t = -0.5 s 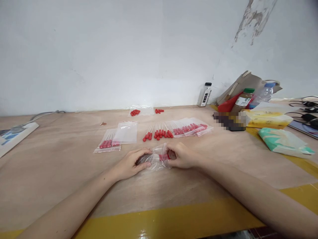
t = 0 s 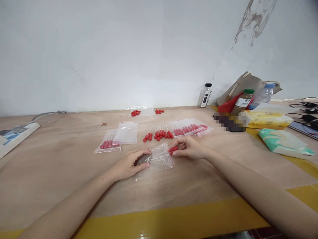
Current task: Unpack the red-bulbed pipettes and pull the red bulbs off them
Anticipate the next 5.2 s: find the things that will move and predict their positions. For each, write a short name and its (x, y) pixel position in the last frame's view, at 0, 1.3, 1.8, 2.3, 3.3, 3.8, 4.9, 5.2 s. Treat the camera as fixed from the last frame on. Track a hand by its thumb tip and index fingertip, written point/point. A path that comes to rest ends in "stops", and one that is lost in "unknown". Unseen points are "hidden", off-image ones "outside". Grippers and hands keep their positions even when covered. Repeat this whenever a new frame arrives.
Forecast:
clear zip bag: (155, 160) (126, 131) (115, 136) stops
clear zip bag: (108, 141) (108, 141) (111, 141) (124, 147) (150, 158) (156, 162) (153, 162) (153, 163)
left hand: (149, 164)/(153, 154) (122, 130)/(115, 124) (115, 136)/(108, 136) unknown
right hand: (173, 155)/(173, 150) (164, 135)/(162, 132) (149, 153)/(149, 153) (149, 152)/(148, 142) (163, 152)/(163, 142) (160, 153)/(162, 140) (162, 161)/(162, 141) (164, 159)/(162, 142)

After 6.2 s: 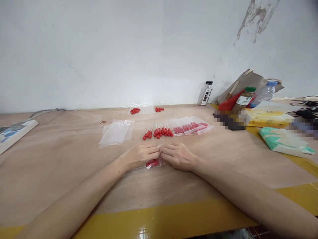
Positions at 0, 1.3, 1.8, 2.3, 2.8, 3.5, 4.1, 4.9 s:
bunch of red-bulbed pipettes: hidden (149, 159) (152, 160) (161, 153) (169, 147) (151, 129) (150, 133) (151, 132)
left hand: (158, 154)/(156, 160) (147, 167)/(153, 150) (147, 167)/(152, 151) (146, 166)/(151, 151) (145, 165)/(151, 152) (139, 126)/(141, 127) (143, 127)/(145, 129) (148, 164)/(152, 146)
right hand: (163, 155)/(164, 159) (160, 168)/(157, 158) (160, 168)/(158, 159) (168, 156)/(169, 146) (175, 141)/(176, 136) (153, 123)/(149, 124) (156, 135)/(153, 134) (158, 159)/(156, 154)

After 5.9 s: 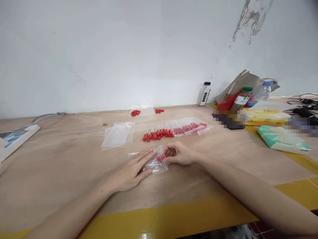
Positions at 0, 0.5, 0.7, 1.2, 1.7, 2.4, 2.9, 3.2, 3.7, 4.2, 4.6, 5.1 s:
clear zip bag: (152, 161) (148, 163) (145, 166) (119, 135) (116, 138) (113, 141) stops
clear zip bag: (190, 125) (190, 125) (190, 125) (190, 125) (190, 125) (190, 126) (192, 121) (181, 131) (161, 161) (160, 160) (156, 162) (158, 163)
bunch of red-bulbed pipettes: (157, 160) (168, 152) (176, 142) (158, 127) (153, 133) hidden hidden hidden hidden hidden hidden hidden
left hand: (151, 171)/(156, 152) (143, 160)/(144, 157) (139, 158)/(137, 152) (114, 135)/(109, 137) (128, 137)/(125, 131) (153, 143)/(146, 128) (153, 144)/(145, 130) (141, 130)/(137, 120) (159, 170)/(161, 149) (158, 154)/(164, 147) (167, 154)/(171, 153) (167, 154)/(166, 156)
right hand: (164, 163)/(165, 157) (174, 145)/(176, 145) (181, 133)/(183, 134) (156, 124)/(158, 124) (150, 134)/(151, 134) (196, 124)/(203, 123) (204, 112)/(202, 117) (193, 118)/(196, 121) (165, 149)/(166, 142) (166, 157)/(173, 146) (164, 157)/(172, 146) (164, 157)/(172, 146)

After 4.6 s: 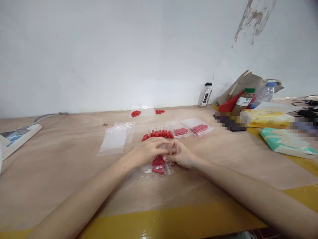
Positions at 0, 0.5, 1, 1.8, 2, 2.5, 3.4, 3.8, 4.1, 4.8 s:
bunch of red-bulbed pipettes: hidden hidden hidden hidden hidden hidden (154, 159) (156, 160) (160, 157) (182, 130)
left hand: (166, 156)/(170, 154) (166, 156)/(166, 158) (163, 153)/(164, 157) (161, 153)/(163, 155) (163, 155)/(159, 161) (157, 154)/(165, 154) (150, 166)/(152, 149) (151, 167)/(154, 152) (151, 166)/(154, 151) (149, 166)/(153, 155)
right hand: (163, 159)/(172, 147) (163, 159)/(172, 147) (166, 154)/(171, 147) (167, 156)/(164, 159) (167, 159)/(169, 163) (172, 162)/(165, 163) (160, 166)/(158, 156) (160, 164)/(160, 162) (162, 162)/(160, 159) (188, 122)/(189, 122)

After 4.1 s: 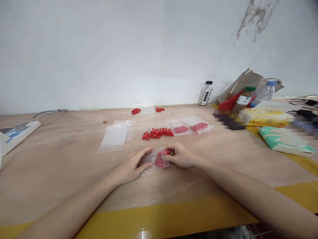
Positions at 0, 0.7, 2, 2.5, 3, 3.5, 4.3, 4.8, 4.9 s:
clear zip bag: (156, 158) (155, 158) (151, 161) (153, 163) (153, 164) (152, 164) (133, 174) (117, 141) (114, 137)
bunch of red-bulbed pipettes: (160, 155) (182, 127) (143, 133) (143, 133) (143, 133) (143, 133) hidden hidden hidden
bunch of red-bulbed pipettes: (156, 162) (154, 161) (154, 161) (154, 164) (160, 157) (180, 138) (148, 131) hidden hidden
left hand: (151, 163)/(154, 149) (149, 163)/(153, 152) (128, 120)/(138, 122) (154, 173)/(158, 151) (154, 170)/(155, 149) (151, 172)/(156, 153) (135, 160)/(127, 161) unknown
right hand: (162, 159)/(160, 156) (189, 120)/(189, 120) (170, 147)/(169, 148) (163, 170)/(163, 164) (167, 163)/(166, 155) (186, 128)/(184, 127) (147, 132)/(142, 131) (166, 130)/(165, 130) (175, 132)/(173, 129)

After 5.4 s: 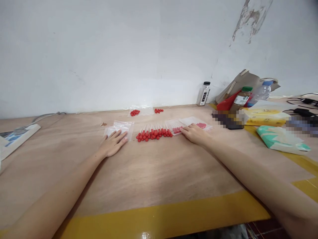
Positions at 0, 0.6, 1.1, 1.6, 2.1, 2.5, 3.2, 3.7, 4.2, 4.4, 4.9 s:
clear zip bag: (178, 127) (184, 115) (162, 129) (155, 171) (152, 174) (151, 173) (149, 169) (150, 171) (159, 158) stops
bunch of red-bulbed pipettes: hidden (186, 113) (164, 126) (157, 165) (156, 168) (154, 167) (152, 167) (151, 166) (160, 156) (160, 157) (165, 153)
left hand: (126, 138)/(126, 132) (147, 154)/(152, 143) outside (158, 154)/(166, 149) (160, 156)/(165, 155) (159, 153)/(161, 156) (156, 153)/(158, 156) (148, 167)/(155, 153) (155, 163)/(160, 150) stops
right hand: (184, 133)/(181, 132) (194, 115)/(198, 118) (177, 127)/(181, 130) (164, 159)/(168, 161) (160, 163)/(169, 163) (167, 156)/(164, 155) (168, 160)/(167, 164) (160, 160)/(155, 158) (166, 166)/(162, 154) (167, 165)/(165, 155) (171, 159)/(167, 152)

